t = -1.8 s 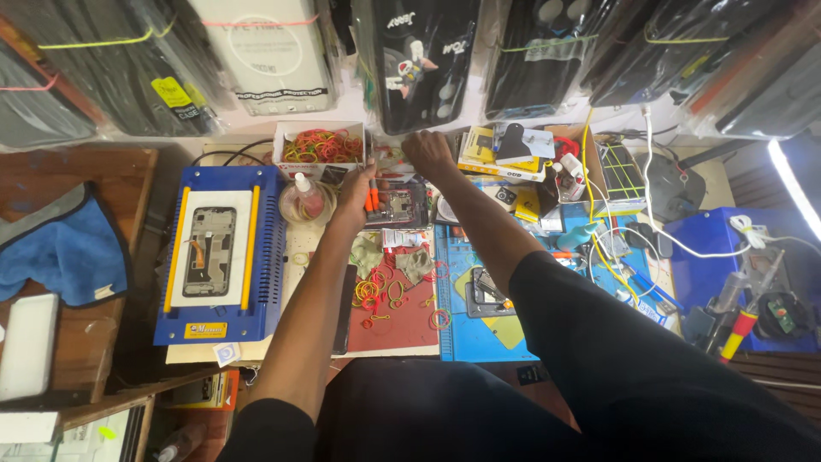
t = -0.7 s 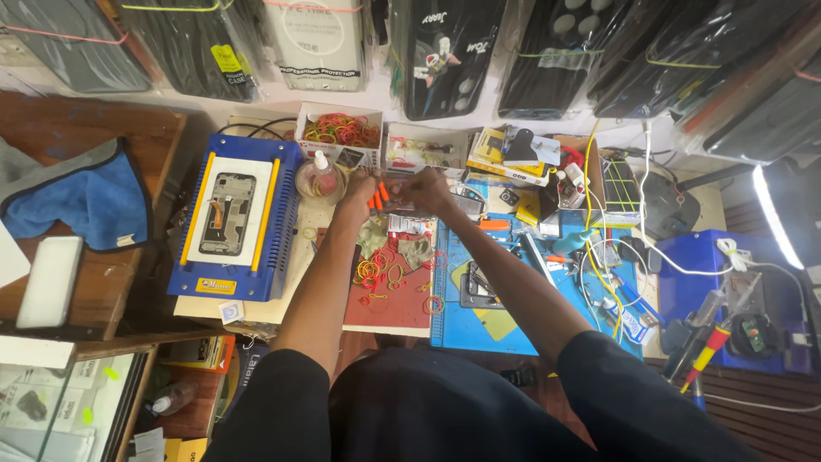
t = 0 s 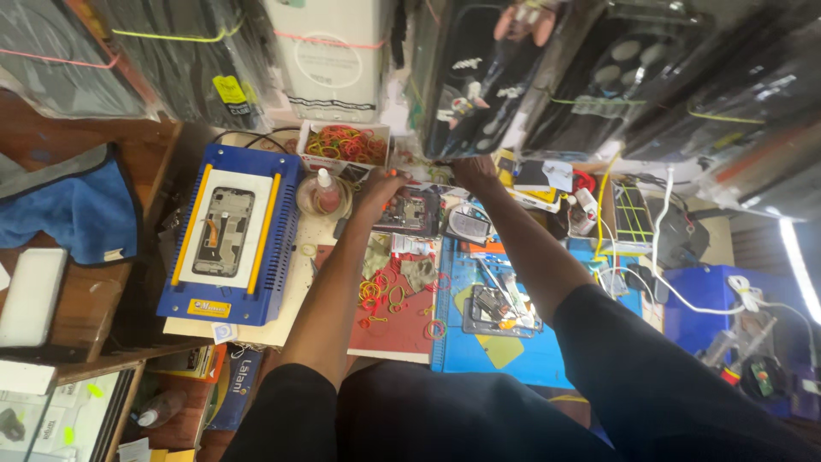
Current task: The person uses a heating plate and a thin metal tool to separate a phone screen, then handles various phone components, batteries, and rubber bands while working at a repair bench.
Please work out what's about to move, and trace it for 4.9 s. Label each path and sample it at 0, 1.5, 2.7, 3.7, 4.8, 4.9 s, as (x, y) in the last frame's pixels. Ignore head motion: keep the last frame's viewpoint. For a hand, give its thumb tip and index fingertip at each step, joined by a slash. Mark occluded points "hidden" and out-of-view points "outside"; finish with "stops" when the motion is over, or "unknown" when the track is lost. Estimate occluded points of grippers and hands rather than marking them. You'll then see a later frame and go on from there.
bunch of orange screwdrivers: (391, 173) (410, 184) stops
thin blue metal tool: hidden (434, 191) (428, 191) (446, 224) (449, 254) (449, 254)
left hand: (410, 175)/(410, 181) (420, 195)/(414, 200) (417, 198)/(413, 196) stops
right hand: (447, 158)/(449, 126) (451, 160)/(445, 133) (448, 177)/(439, 179) (469, 218)/(457, 205) (444, 167)/(439, 172) (440, 166)/(436, 167)

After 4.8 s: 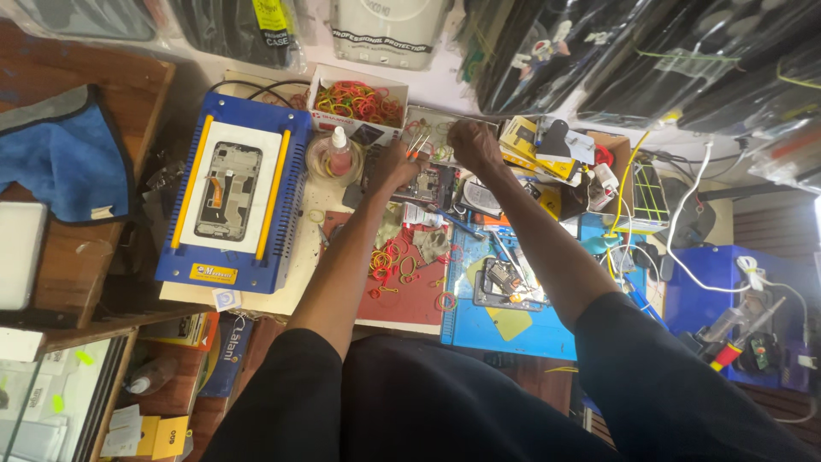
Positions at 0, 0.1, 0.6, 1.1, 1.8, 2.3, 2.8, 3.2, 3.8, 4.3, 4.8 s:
small bunch of rubber bands: (436, 144) (436, 144) (436, 144) (436, 144) (436, 144) (433, 144) (443, 146) (439, 145) (457, 146) (401, 113) (367, 103)
left hand: (427, 164)/(425, 160) (427, 164)/(425, 160) (429, 167)/(425, 160) (420, 167)/(424, 163) (426, 167)/(421, 147) (423, 168)/(419, 163) (402, 178)/(422, 160) (408, 177)/(418, 166) (415, 174)/(422, 165) (411, 179)/(418, 156) (410, 183)/(419, 166)
right hand: (457, 135)/(451, 141) (454, 134)/(449, 135) (456, 188)/(456, 189) (483, 132)/(478, 132) (464, 143)/(452, 127) (436, 145)/(422, 147) (453, 134)/(440, 142) (438, 154)/(430, 154) (450, 143)/(462, 141) (404, 112)/(403, 111) (433, 115)/(430, 121)

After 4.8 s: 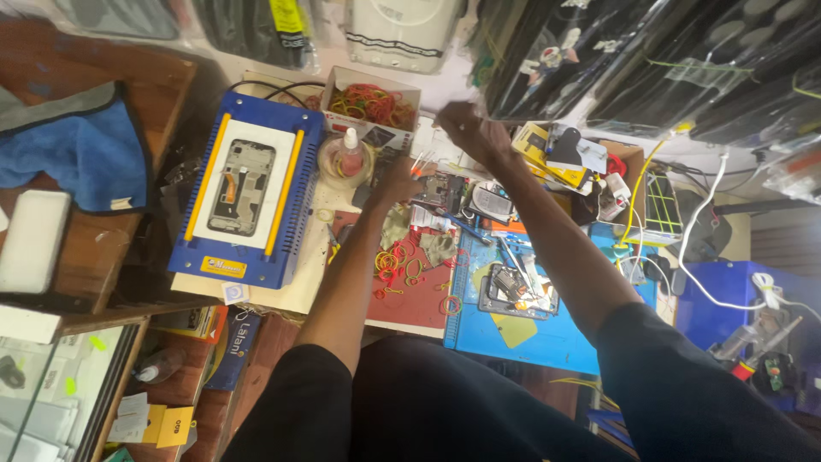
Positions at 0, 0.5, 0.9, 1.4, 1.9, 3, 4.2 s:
bunch of orange screwdrivers: (417, 168) (419, 167) (419, 165) (420, 165) (420, 161) (419, 167) (419, 152)
left hand: (419, 185)/(429, 169) (422, 182)/(433, 166) (426, 177)/(430, 165) (427, 178)/(432, 163) (420, 176)/(433, 161) (430, 174)/(427, 172) (414, 169)/(421, 162)
right hand: (445, 119)/(442, 124) (477, 154)/(473, 146) (461, 158)/(461, 159) (459, 162)/(465, 157) (450, 127)/(451, 128) (458, 162)/(457, 159) (439, 121)/(438, 111)

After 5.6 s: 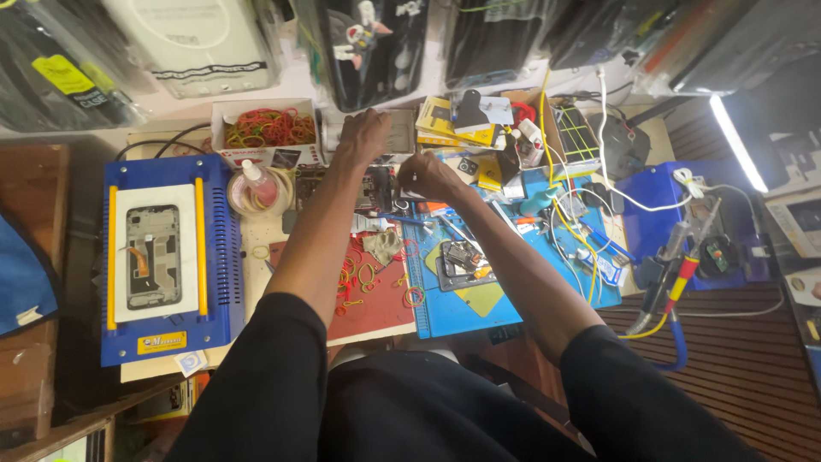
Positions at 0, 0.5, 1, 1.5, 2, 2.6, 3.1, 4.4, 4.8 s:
flat black plastic piece: (470, 109) (470, 109) (472, 98) (481, 199) stops
pale blue-white rectangular plate: (495, 112) (495, 112) (491, 111) (486, 110) (448, 146) (394, 249) stops
yellow battery box: (440, 117) (440, 117) (440, 117) (440, 117) (440, 117) (439, 115) (430, 138) (385, 157) (392, 188)
white PowerX battery box: (452, 139) (452, 139) (452, 139) (452, 139) (452, 139) (452, 139) (471, 119) (454, 154) (442, 159)
left hand: (377, 133)/(383, 127) (433, 125)/(433, 114) (446, 109)/(446, 87) (464, 89)/(469, 88) (424, 121)/(430, 121) (372, 232)/(379, 226) (417, 104)/(429, 118) (387, 110)/(374, 145) (432, 145)/(428, 157)
right hand: (403, 181)/(398, 182) (472, 112)/(487, 101) (471, 117)/(483, 112) (483, 207)/(483, 198) (497, 155)/(510, 142) (458, 148)/(470, 107) (472, 176)/(458, 101) (499, 135)/(481, 129) (487, 132)/(474, 124)

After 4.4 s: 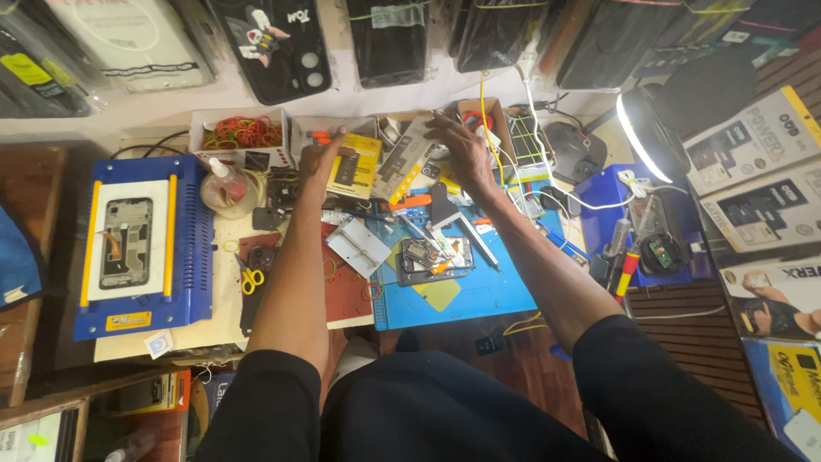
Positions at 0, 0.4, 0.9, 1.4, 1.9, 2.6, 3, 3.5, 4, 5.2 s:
yellow battery box: (353, 166) (357, 196) (322, 216) (285, 236) hidden hidden hidden hidden hidden hidden
white PowerX battery box: (404, 159) (393, 164) (378, 165) (281, 223) (208, 424) (151, 419) (132, 395) stops
left hand: (346, 120)/(339, 153) (387, 152)/(388, 164) (372, 161)/(366, 149) (266, 230)/(259, 207) (197, 442)/(166, 450) (140, 429)/(150, 420) (149, 395)/(161, 387) (171, 327)/(185, 333) (392, 163)/(390, 165) (428, 133)/(402, 143)
right hand: (449, 142)/(431, 136) (437, 139)/(423, 131) (416, 153)/(399, 157) (292, 217)/(290, 200) (231, 405)/(236, 402) (146, 409)/(143, 404) (196, 403)/(176, 399) (220, 315)/(211, 313) (415, 169)/(415, 161) (434, 140)/(447, 134)

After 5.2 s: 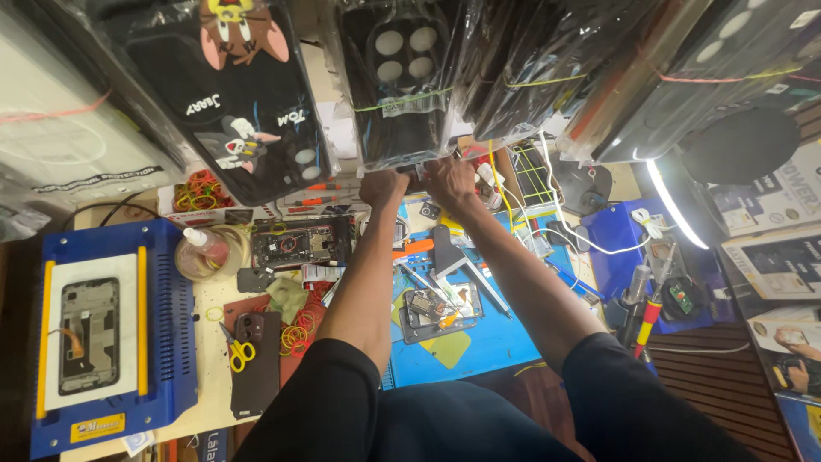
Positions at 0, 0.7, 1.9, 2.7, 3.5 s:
black phone body: hidden (389, 170) (509, 395) (630, 416) (598, 426)
left hand: (412, 173)/(385, 183) (385, 158)/(368, 148) (551, 408)/(530, 388) (695, 437)/(657, 404) (646, 426)/(631, 428)
right hand: (419, 182)/(432, 174) (415, 192)/(426, 173) (556, 412)/(557, 413) (629, 363)/(626, 366) (663, 438)/(635, 424)

